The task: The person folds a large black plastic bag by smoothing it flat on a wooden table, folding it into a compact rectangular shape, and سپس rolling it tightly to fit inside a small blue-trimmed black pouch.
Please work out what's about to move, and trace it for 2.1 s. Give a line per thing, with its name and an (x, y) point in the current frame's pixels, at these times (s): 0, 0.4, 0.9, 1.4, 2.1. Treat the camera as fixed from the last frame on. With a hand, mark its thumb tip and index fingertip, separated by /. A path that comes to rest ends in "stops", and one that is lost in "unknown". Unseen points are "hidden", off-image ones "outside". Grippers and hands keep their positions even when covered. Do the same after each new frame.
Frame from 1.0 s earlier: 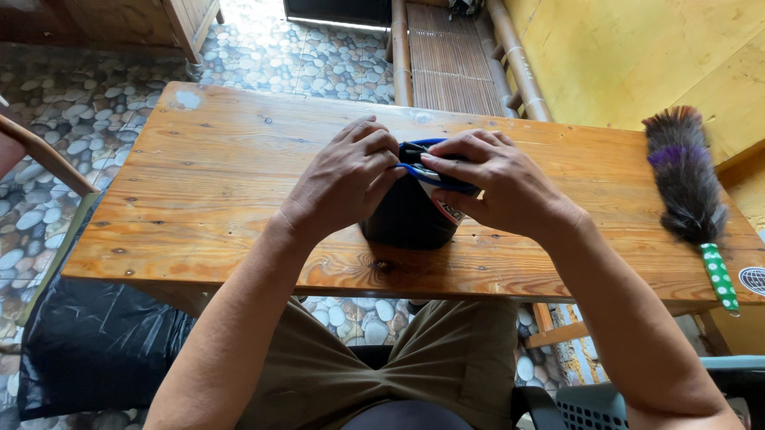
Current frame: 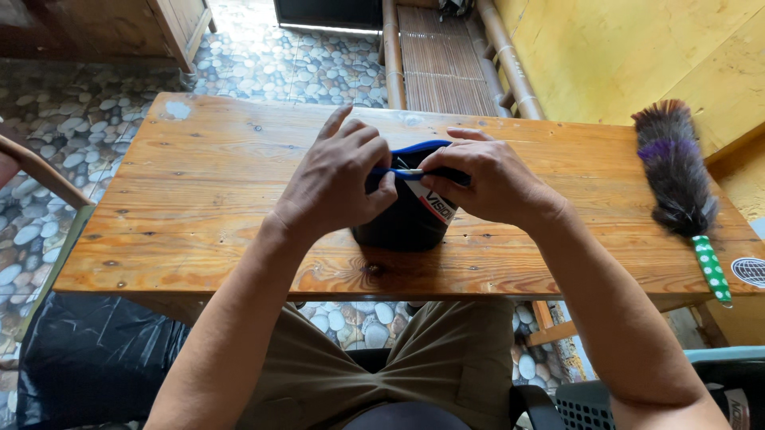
left hand: (393, 178)/(383, 169) (422, 186)/(405, 175) (418, 183)/(402, 180) stops
right hand: (427, 183)/(427, 173) (422, 181)/(423, 172) (450, 187)/(449, 168) (452, 189)/(452, 176) (447, 178)/(449, 150)

